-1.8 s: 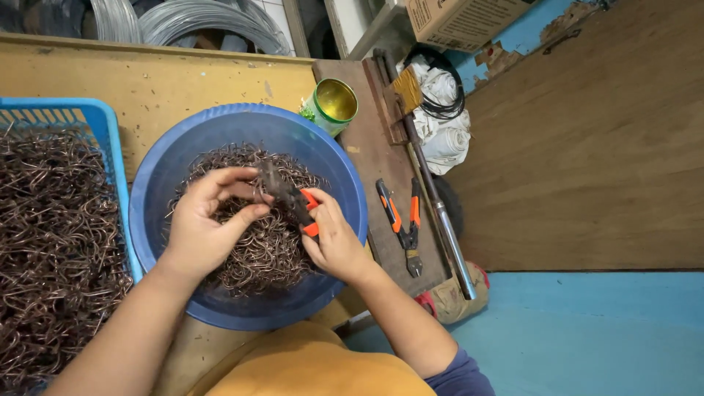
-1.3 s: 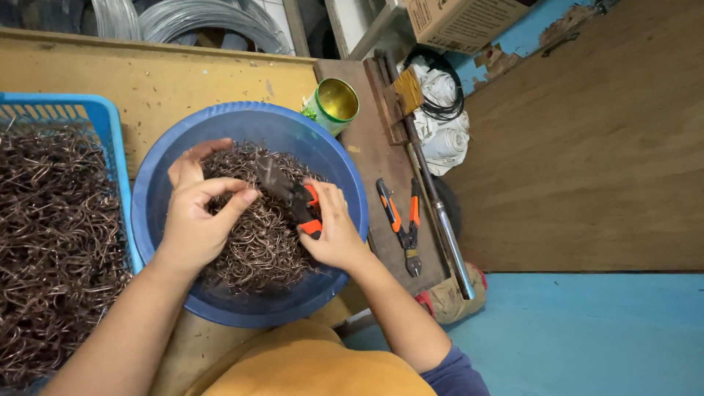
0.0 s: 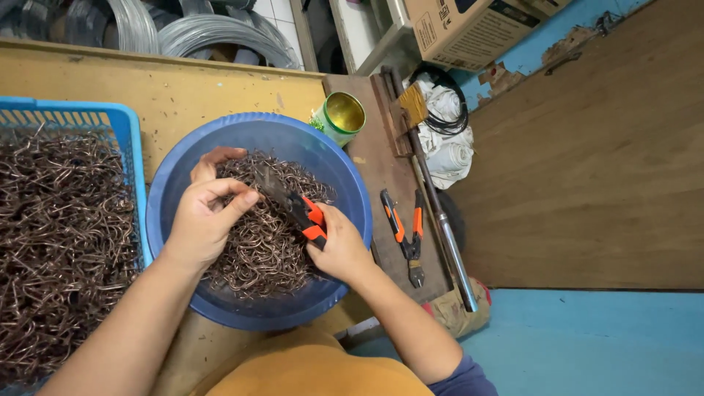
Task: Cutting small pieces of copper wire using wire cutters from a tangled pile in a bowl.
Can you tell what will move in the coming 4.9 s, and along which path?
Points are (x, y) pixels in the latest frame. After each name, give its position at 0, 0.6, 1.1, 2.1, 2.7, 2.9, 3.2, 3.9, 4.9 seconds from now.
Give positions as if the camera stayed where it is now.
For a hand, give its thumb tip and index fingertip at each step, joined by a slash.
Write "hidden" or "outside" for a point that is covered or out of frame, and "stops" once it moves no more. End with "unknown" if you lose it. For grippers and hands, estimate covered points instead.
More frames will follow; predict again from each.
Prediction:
orange and black wire cutters: (301, 213) (300, 215) (301, 218) (302, 219) (301, 217) (306, 216) (331, 203) (312, 205) (315, 205)
left hand: (257, 192)/(257, 197) (256, 194)/(256, 203) (258, 198)/(255, 207) (260, 200)/(257, 208) (254, 195)/(253, 201) (252, 195)/(249, 204) (252, 196)/(252, 200) (249, 223)/(239, 208) (87, 303)/(91, 280)
right hand: (309, 242)/(310, 205) (292, 241)/(306, 211) (283, 255)/(301, 205) (306, 248)/(313, 227) (304, 246)/(315, 230) (307, 241)/(315, 227) (324, 220)/(333, 235) (314, 229)/(328, 196) (309, 227)/(323, 231)

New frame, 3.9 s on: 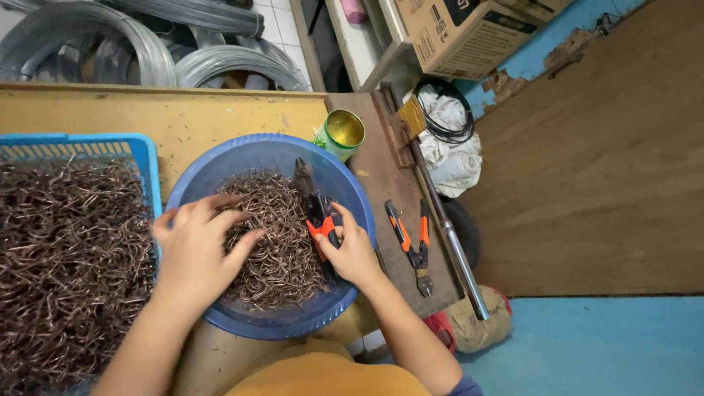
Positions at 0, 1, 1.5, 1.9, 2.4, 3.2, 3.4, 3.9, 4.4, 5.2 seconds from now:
orange and black wire cutters: (318, 216) (321, 215) (344, 215) (326, 223) (326, 221) (326, 222) (326, 222) (326, 215) (313, 219) (308, 219)
small bent copper wire piece: hidden hidden hidden hidden hidden hidden hidden (124, 299) (247, 218) (263, 203)
left hand: (257, 233)/(248, 220) (114, 313)/(117, 291) (126, 297)/(123, 294) (47, 309)/(46, 307) (90, 309)/(66, 297) (99, 309)/(92, 282) (93, 313)/(74, 292) (114, 309)/(117, 301) (238, 226)/(239, 227) (257, 208)/(257, 217)
right hand: (321, 239)/(333, 207) (316, 236)/(330, 240) (337, 226)/(338, 222) (321, 231)/(320, 231) (322, 228)/(322, 227) (320, 230)/(320, 230) (321, 230)/(321, 229) (317, 236)/(319, 227) (325, 258)/(318, 224) (325, 260)/(313, 239)

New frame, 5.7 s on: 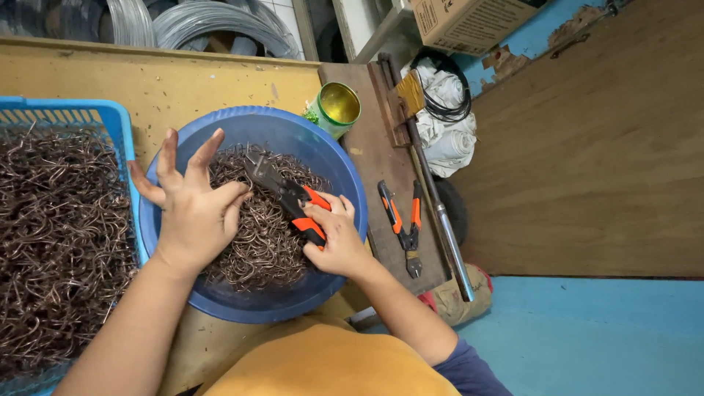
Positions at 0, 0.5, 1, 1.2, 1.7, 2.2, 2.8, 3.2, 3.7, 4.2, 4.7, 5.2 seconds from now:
orange and black wire cutters: (296, 200) (296, 202) (292, 203) (292, 204) (291, 207) (288, 199) (292, 199) (291, 202) (293, 207) (320, 206) (316, 190) (311, 189)
left hand: (245, 191)/(244, 203) (243, 193)/(239, 205) (241, 193)/(238, 206) (243, 193)/(239, 205) (240, 193)/(239, 202) (231, 190)/(234, 199) (236, 191)/(237, 198) (239, 194)/(238, 203) (240, 196)/(240, 202) (237, 196)/(238, 202) (246, 233)/(234, 223) (70, 314)/(8, 318)
right hand: (311, 243)/(300, 218) (298, 237)/(319, 188) (300, 246)/(320, 192) (305, 243)/(312, 210) (306, 261)/(312, 210) (307, 244)/(318, 214) (307, 233)/(318, 199) (311, 237)/(316, 211) (313, 238)/(324, 225) (319, 221)/(325, 226) (318, 217)/(328, 226) (317, 220)/(322, 196)

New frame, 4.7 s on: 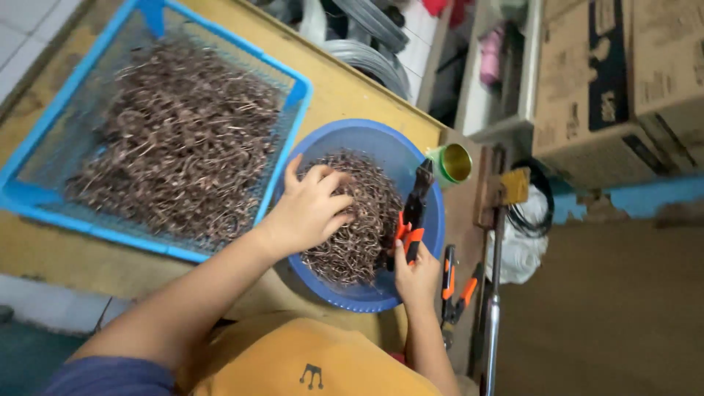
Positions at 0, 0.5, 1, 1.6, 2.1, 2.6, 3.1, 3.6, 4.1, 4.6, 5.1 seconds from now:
small bent copper wire piece: hidden hidden hidden hidden hidden hidden hidden hidden (213, 181) (216, 161) (348, 187)
left hand: (351, 219)/(347, 206) (205, 202)/(173, 180) (204, 170)/(197, 175) (185, 178)/(170, 177) (163, 160)/(157, 141) (180, 150)/(173, 148) (169, 164)/(176, 165) (193, 164)/(206, 142) (200, 188)/(201, 187) (217, 173)/(213, 157) (328, 207)/(338, 209)
right hand: (401, 242)/(403, 255) (399, 244)/(410, 228) (396, 245)/(402, 231) (395, 244)/(401, 227) (395, 244)/(403, 226) (396, 245)/(397, 233) (395, 245)/(401, 227) (395, 245)/(396, 234) (395, 245)/(397, 232) (396, 245)/(397, 234) (393, 247)/(405, 229)

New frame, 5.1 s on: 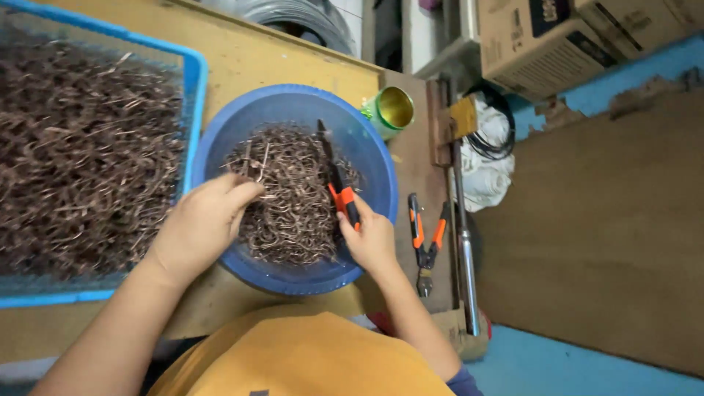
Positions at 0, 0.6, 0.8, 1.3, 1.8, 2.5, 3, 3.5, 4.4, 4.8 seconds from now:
orange and black wire cutters: (339, 187) (346, 186) (361, 188) (349, 194) (326, 189) (320, 197) (338, 190) (334, 190) (328, 191) (322, 198)
small bent copper wire piece: (263, 171) (298, 161) (285, 151) (287, 177) (284, 167) (283, 168) (297, 142) (296, 146) (296, 131) (299, 136)
left hand: (246, 199)/(260, 197) (291, 171)/(293, 167) (278, 181)/(291, 177) (286, 190)/(285, 185) (255, 176)/(275, 184) (258, 175)/(275, 190) (286, 157)/(284, 158) (293, 151)/(299, 163) (294, 151)/(302, 154) (307, 154)/(303, 161)
right hand: (341, 216)/(349, 194) (344, 216)/(351, 212) (354, 213)/(347, 201) (340, 217)/(343, 207) (328, 222)/(331, 202) (327, 229)/(328, 218) (334, 218)/(342, 212) (329, 220)/(341, 211) (318, 223)/(331, 217) (318, 230)/(311, 226)

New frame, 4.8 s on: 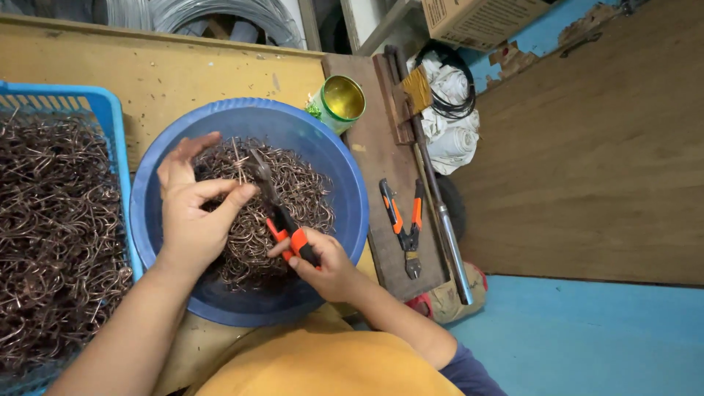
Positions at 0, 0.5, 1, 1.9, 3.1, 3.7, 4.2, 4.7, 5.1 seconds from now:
small bent copper wire piece: (239, 165) (244, 167) (245, 169) (261, 178) (258, 185) (250, 177) (240, 171) (237, 169) (227, 162)
left hand: (253, 183)/(250, 190) (254, 186)/(256, 194) (256, 189)/(257, 199) (269, 198)/(263, 208) (266, 209)/(261, 212) (263, 201)/(256, 205) (257, 194)/(249, 197) (255, 190)/(246, 193) (246, 182)/(235, 188)
right hand: (286, 258)/(278, 253) (282, 263)/(275, 260) (283, 261)/(273, 256) (285, 273)/(277, 239) (291, 285)/(282, 265) (283, 274)/(285, 268) (282, 271)/(287, 255) (281, 254)/(291, 252) (270, 253)/(287, 255)

